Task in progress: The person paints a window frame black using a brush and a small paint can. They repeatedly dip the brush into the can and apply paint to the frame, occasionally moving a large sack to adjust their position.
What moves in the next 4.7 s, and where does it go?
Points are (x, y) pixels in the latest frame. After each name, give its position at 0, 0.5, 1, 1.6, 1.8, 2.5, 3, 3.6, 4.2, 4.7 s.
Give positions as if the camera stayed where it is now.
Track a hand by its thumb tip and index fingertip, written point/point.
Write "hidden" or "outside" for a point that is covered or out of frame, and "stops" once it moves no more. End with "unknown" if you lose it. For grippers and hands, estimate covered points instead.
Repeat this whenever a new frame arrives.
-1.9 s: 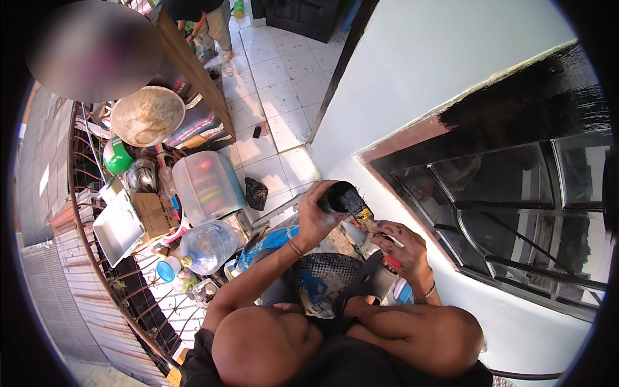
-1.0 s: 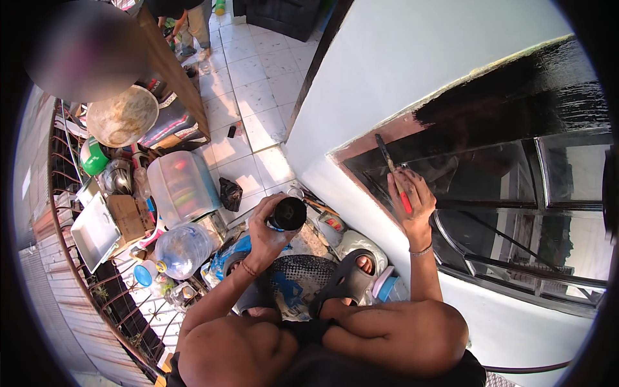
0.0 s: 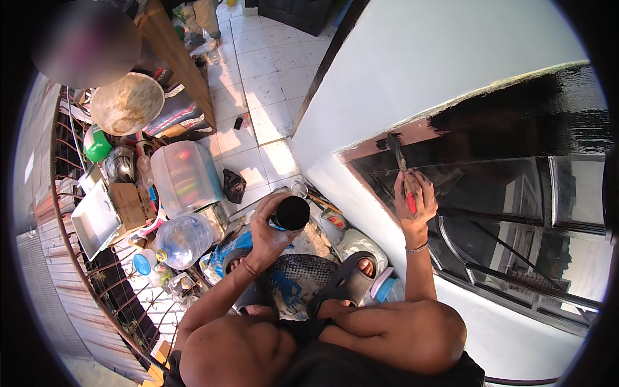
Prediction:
small can of black paint: (290, 214) (274, 211) (276, 214) (284, 213) stops
paintbrush with red-tipped handle: (403, 172) (404, 172) (382, 175) (379, 174) (392, 168) (383, 178) (397, 178) (400, 175) (415, 169) (437, 180)
left hand: (301, 223)/(292, 196) (287, 212)/(272, 195) (291, 216)/(274, 200) (294, 214)/(280, 195) (294, 212)/(279, 195) stops
right hand: (400, 176)/(404, 173) (401, 176)/(407, 180) (377, 175)/(388, 180) (381, 174)/(390, 181) (388, 165)/(397, 174) (382, 173)/(388, 181) (392, 178)/(400, 183) (395, 180)/(402, 178) (413, 170)/(416, 172) (430, 181)/(433, 183)

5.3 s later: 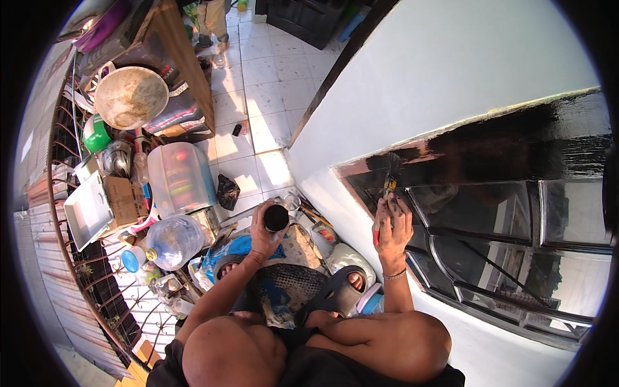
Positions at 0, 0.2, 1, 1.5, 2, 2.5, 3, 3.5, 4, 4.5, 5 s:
paintbrush with red-tipped handle: (388, 194) (392, 191) (402, 194) (423, 197) (405, 205) (422, 201) (410, 203) (442, 198) (423, 207) (419, 198) (406, 197)
right hand: (384, 206)/(382, 201) (387, 204)/(386, 201) (404, 195)/(407, 195) (416, 199)/(421, 201) (402, 207)/(405, 208) (414, 202)/(420, 203) (417, 208)/(421, 210) (437, 201)/(441, 204) (430, 209)/(429, 213) (416, 198)/(417, 201) (409, 202)/(414, 197)

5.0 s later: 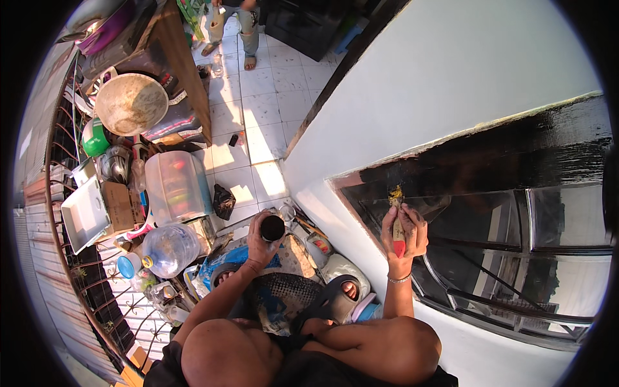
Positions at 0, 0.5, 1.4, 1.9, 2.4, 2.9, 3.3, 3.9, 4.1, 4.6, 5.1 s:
paintbrush with red-tipped handle: (397, 208) (404, 197) (426, 202) (416, 198) (437, 199) (414, 199) (416, 196) (422, 202) (391, 206) (388, 207) (379, 199)
right hand: (400, 212)/(405, 208) (409, 203)/(414, 204) (420, 199)/(425, 207) (425, 196)/(431, 205) (434, 198)/(442, 209) (427, 195)/(433, 201) (420, 196)/(425, 199) (416, 205)/(422, 210) (390, 207)/(393, 213) (382, 206)/(383, 211) (373, 201)/(373, 206)

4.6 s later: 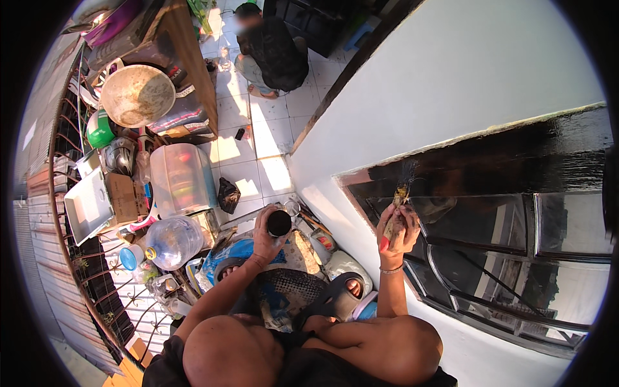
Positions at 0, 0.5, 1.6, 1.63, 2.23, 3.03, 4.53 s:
paintbrush with red-tipped handle: (398, 206) (388, 198) (375, 198) (371, 199) (377, 199) (373, 196) (468, 209)
right hand: (391, 205)/(392, 210) (382, 199)/(382, 205) (368, 205)/(368, 205) (367, 203)/(367, 205) (365, 210)/(372, 203) (370, 200)/(370, 202) (466, 205)/(470, 213)

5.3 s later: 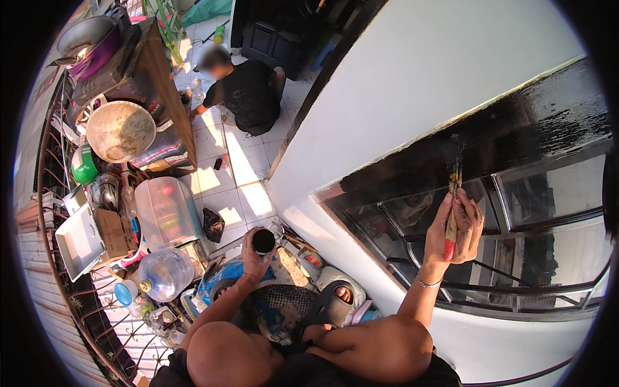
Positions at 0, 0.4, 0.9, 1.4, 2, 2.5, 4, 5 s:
small can of black paint: (263, 242) (265, 242) (265, 242) (262, 243) (271, 244) (284, 242) (290, 236) (289, 233)
paintbrush with red-tipped handle: (454, 196) (374, 213) (342, 221) (336, 214) (323, 240) (311, 253) (314, 251) (323, 243)
left hand: (274, 245)/(259, 229) (276, 243)/(262, 229) (276, 246)/(261, 229) (273, 244)/(259, 230) (278, 250)/(267, 230) (287, 252)/(280, 225) (291, 248)/(286, 221) (297, 245)/(288, 219)
right hand: (450, 192)/(454, 197) (374, 217)/(375, 217) (339, 226)/(342, 227) (334, 224)/(335, 218) (323, 244)/(332, 243) (306, 257)/(315, 252) (311, 254)/(309, 249) (326, 247)/(331, 243)

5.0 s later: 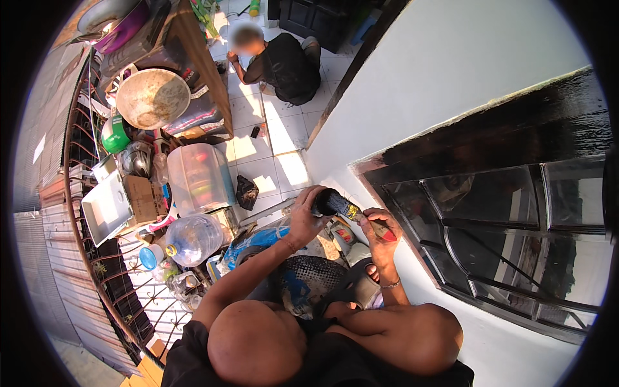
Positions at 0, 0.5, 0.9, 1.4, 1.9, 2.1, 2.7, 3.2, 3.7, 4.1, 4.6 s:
small can of black paint: (324, 203) (329, 201) (328, 202) (328, 196) (298, 202) (297, 207) (302, 211) stops
paintbrush with red-tipped handle: (359, 216) (361, 217) (360, 215) (369, 205) (383, 189) (381, 185) (386, 186) (380, 190) (367, 187) stops
left hand: (330, 216)/(324, 188) (333, 213)/(328, 186) (333, 213)/(327, 187) (334, 209)/(326, 183) (304, 211)/(294, 189) (302, 215)/(292, 193) (305, 219)/(296, 196) stops
right hand: (361, 221)/(367, 217) (361, 222)/(366, 219) (360, 220)/(366, 217) (375, 215)/(379, 211) (381, 189)/(383, 188) (378, 188)/(378, 183) (383, 185)/(382, 183) (377, 191)/(377, 189) (366, 190)/(366, 187) stops

